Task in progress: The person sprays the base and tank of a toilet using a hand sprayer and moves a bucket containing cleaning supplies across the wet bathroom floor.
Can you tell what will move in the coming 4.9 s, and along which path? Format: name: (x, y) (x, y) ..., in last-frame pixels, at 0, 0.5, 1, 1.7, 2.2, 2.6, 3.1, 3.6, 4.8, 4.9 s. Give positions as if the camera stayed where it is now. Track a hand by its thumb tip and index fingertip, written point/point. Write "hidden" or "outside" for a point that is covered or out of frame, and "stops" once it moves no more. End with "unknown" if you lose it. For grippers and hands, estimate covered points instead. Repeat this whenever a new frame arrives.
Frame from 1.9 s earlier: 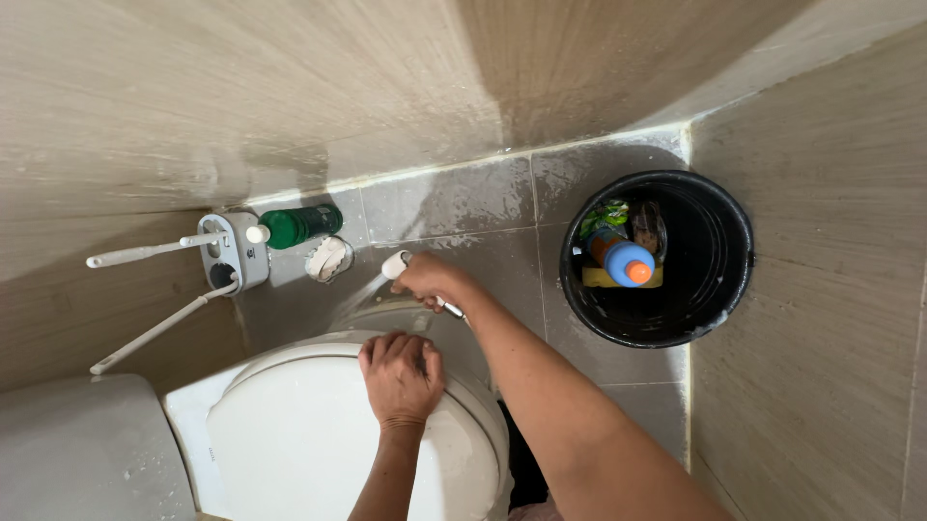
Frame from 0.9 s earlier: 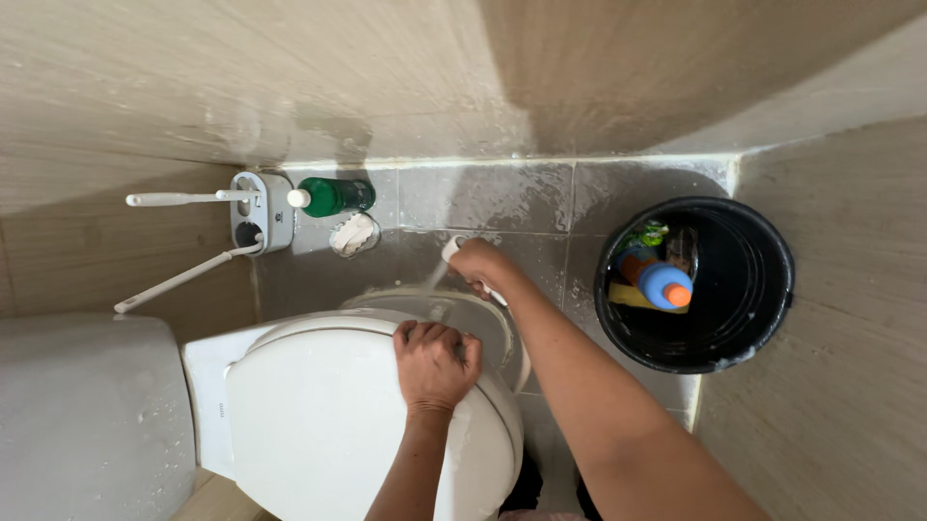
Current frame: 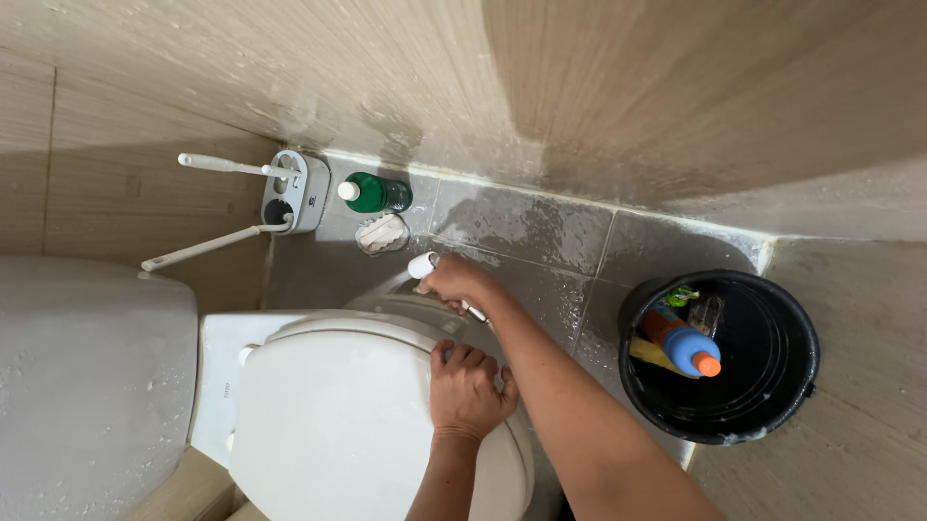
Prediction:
white hand sprayer with hose: (439, 278) (448, 269) (523, 283) (583, 371) (572, 397) (591, 467) (596, 451) (595, 458) outside outside
left hand: (503, 368)/(491, 378) (505, 367)/(493, 376) (505, 367)/(492, 377) (498, 364)/(489, 377) (498, 366)/(490, 378) (497, 367)/(490, 375) (495, 372)/(482, 385) (498, 370)/(484, 382) outside/(529, 473) outside/(519, 493)
right hand: (423, 290)/(432, 294) (432, 278)/(438, 279) (503, 285)/(509, 290) (563, 373)/(566, 375) (551, 407)/(555, 406) (571, 471)/(575, 476) (579, 448)/(579, 455) (577, 451)/(577, 457) outside outside

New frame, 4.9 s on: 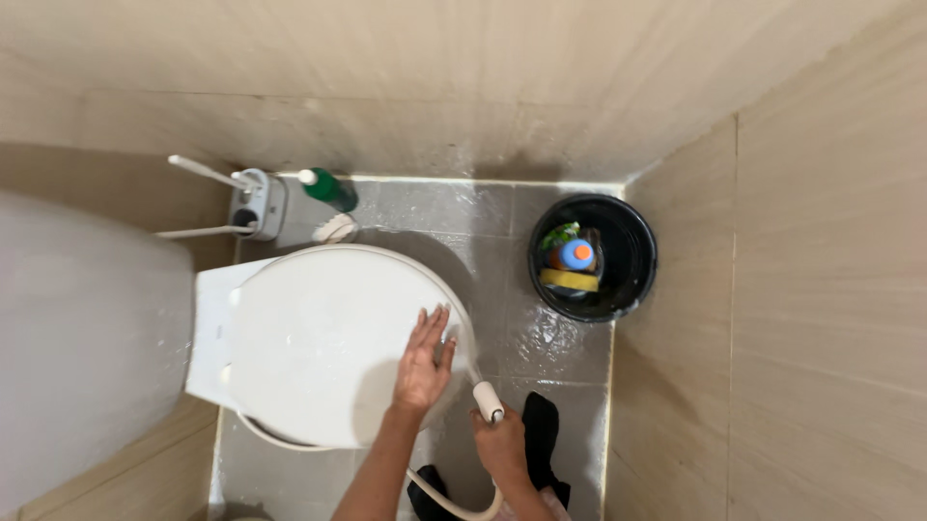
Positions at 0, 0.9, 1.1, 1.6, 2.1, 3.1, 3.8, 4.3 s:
white hand sprayer with hose: (491, 411) (391, 510) outside (402, 514) outside outside outside outside
left hand: (451, 341)/(444, 308) (261, 455)/(289, 429) (203, 494)/(242, 451) outside outside outside outside outside
right hand: (474, 412)/(480, 410) outside outside (376, 520)/outside outside outside outside outside

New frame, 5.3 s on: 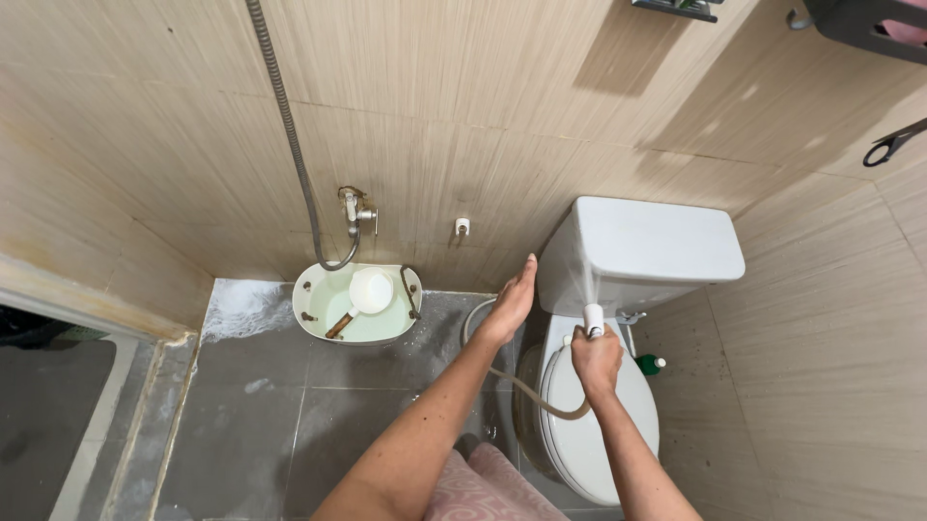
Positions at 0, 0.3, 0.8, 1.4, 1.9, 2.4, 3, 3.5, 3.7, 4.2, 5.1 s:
white hand sprayer with hose: (594, 327) (566, 345) (574, 329) (610, 332) (645, 347) (668, 355) (701, 376) (768, 335) (768, 323) (781, 360) (747, 356)
left hand: (530, 261)/(529, 264) (529, 253)/(527, 262) (526, 239)/(525, 248) (538, 234)/(535, 243) (557, 240)/(550, 250) (639, 247)/(619, 256) (697, 272)/(674, 277) (717, 273)/(699, 273) (721, 275)/(698, 277) (691, 271)/(662, 279) (669, 283)/(643, 287)
right hand: (577, 328)/(585, 337) (554, 347)/(563, 351) (558, 329)/(570, 332) (593, 327)/(598, 337) (624, 343)/(626, 358) (649, 350)/(651, 364) (684, 370)/(684, 380) (746, 328)/(744, 342) (748, 318)/(747, 327) (763, 350)/(765, 357) (730, 348)/(734, 355)

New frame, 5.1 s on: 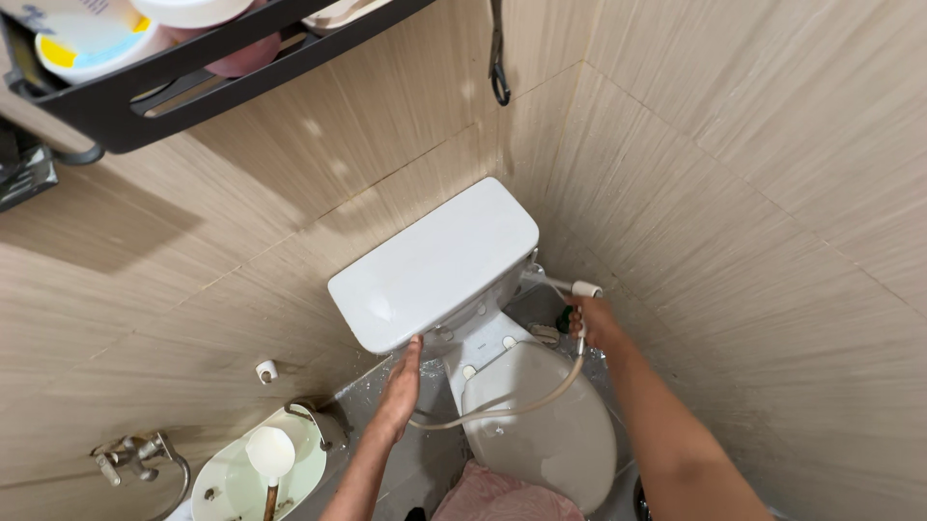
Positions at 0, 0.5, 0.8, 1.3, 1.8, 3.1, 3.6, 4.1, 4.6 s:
white hand sprayer with hose: (585, 298) (534, 390) (536, 407) (528, 402) (508, 429) outside outside outside outside
left hand: (412, 344)/(416, 340) (403, 351)/(410, 346) (391, 363)/(398, 361) (371, 383)/(382, 381) (322, 418)/(342, 391) outside/(285, 487) outside/(286, 511) outside outside
right hand: (567, 300)/(574, 306) (514, 389)/(520, 404) (516, 404)/(522, 419) (508, 401)/(514, 414) (490, 428)/(494, 444) outside outside outside outside

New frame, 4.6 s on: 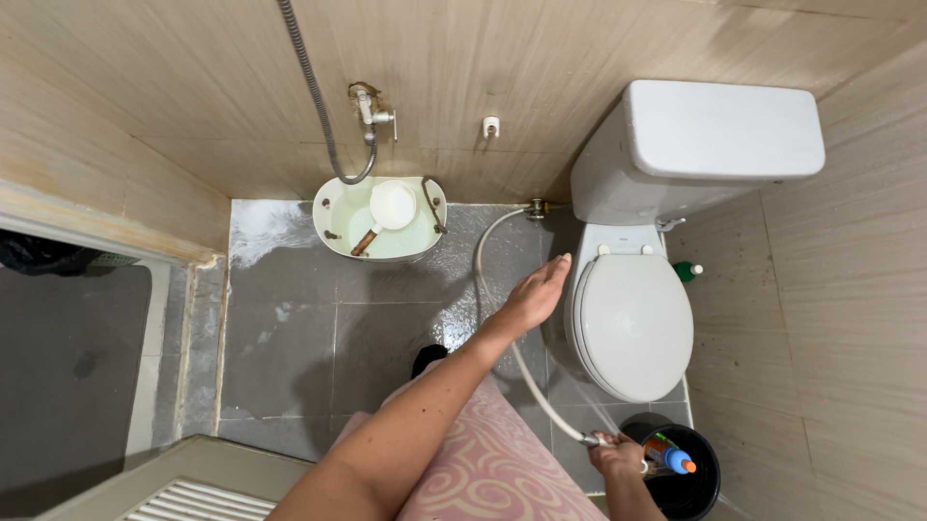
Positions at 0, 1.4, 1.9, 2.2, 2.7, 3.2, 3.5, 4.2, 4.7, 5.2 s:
white hand sprayer with hose: (626, 453) (635, 477) (665, 468) (656, 454) (682, 428) (668, 393) (658, 419) (648, 446) (626, 480) (616, 498)
left hand: (565, 257)/(564, 252) (654, 319)/(639, 311) (678, 331)/(658, 323) (701, 333)/(680, 321) (750, 328)/(719, 316) (763, 339)/(732, 326) (746, 334)/(714, 320) (718, 341)/(684, 327) (710, 358)/(676, 341) (711, 372)/(673, 351)
right hand: (619, 432)/(620, 437) (631, 451)/(633, 459) (661, 446)/(663, 458) (649, 436)/(651, 436) (675, 407)/(679, 406) (657, 382)/(659, 380) (646, 404)/(643, 396) (636, 430)/(635, 434) (623, 459)/(623, 466) (615, 475)/(615, 484)

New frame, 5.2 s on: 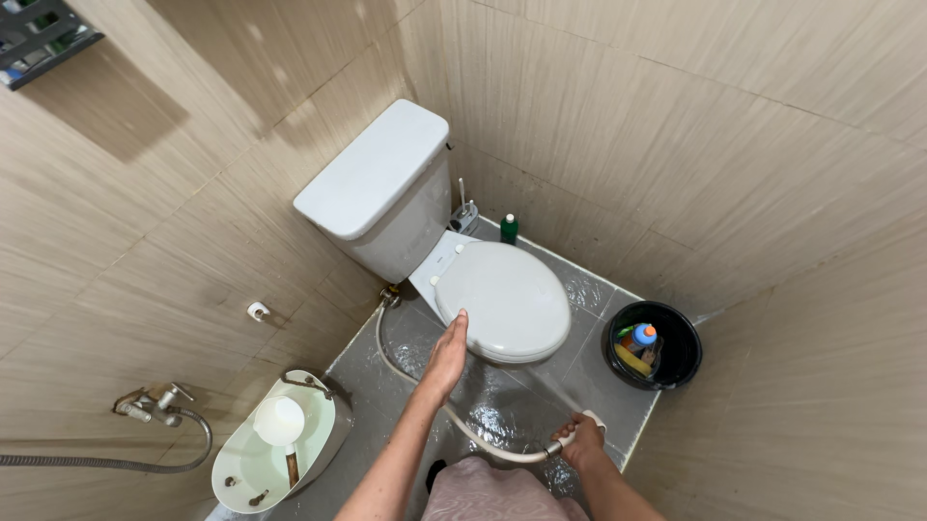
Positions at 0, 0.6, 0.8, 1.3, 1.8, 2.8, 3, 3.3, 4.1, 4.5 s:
white hand sprayer with hose: (585, 426) (605, 428) (609, 424) (611, 409) (610, 400) (611, 396) (616, 372) (605, 343) (544, 368) (506, 313)
left hand: (462, 314)/(457, 317) (481, 316)/(471, 318) (486, 317)/(475, 320) (512, 315)/(500, 314) (538, 311)/(526, 308) (528, 318)/(518, 313) (524, 319)/(514, 315) (514, 321)/(505, 316) (443, 319)/(442, 320) (418, 315)/(420, 315)
right hand: (570, 411)/(574, 418) (592, 413)/(595, 418) (596, 406)/(599, 413) (598, 396)/(601, 401) (599, 390)/(600, 392) (598, 387)/(601, 390) (603, 362)/(606, 367) (591, 334)/(593, 337) (531, 364)/(529, 367) (491, 317)/(493, 325)

